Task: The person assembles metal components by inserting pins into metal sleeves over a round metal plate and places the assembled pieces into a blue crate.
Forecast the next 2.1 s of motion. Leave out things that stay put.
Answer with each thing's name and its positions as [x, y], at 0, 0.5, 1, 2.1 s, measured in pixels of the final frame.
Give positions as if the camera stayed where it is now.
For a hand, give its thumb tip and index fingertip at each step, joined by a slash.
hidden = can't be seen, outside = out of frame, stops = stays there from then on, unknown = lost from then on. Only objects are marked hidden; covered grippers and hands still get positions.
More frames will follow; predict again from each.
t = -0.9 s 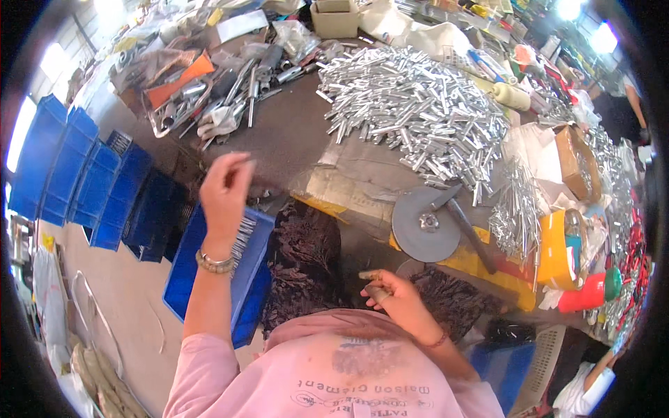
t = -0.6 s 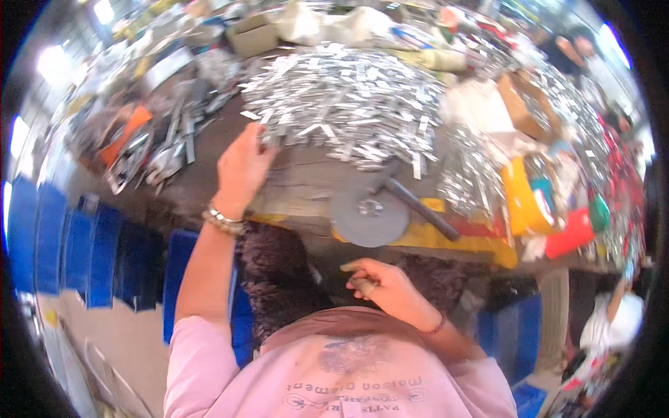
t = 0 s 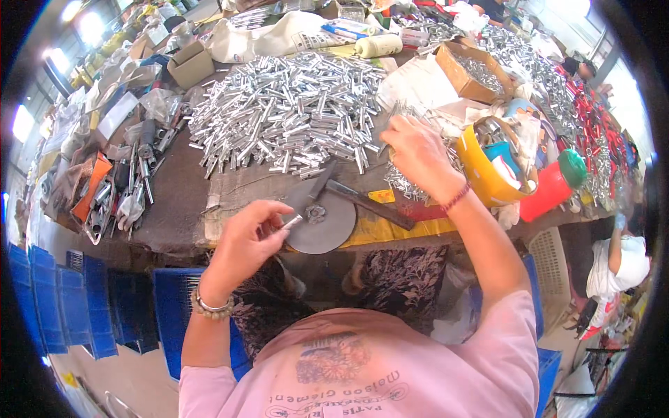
thin metal pin: hidden hidden [317, 229] [332, 229]
left hand: [283, 232]/[288, 211] [294, 232]/[293, 222] [295, 238]/[293, 228] [297, 239]/[293, 230]
right hand: [397, 145]/[392, 142] [400, 154]/[398, 156] [340, 233]/[338, 231] [401, 177]/[395, 173]

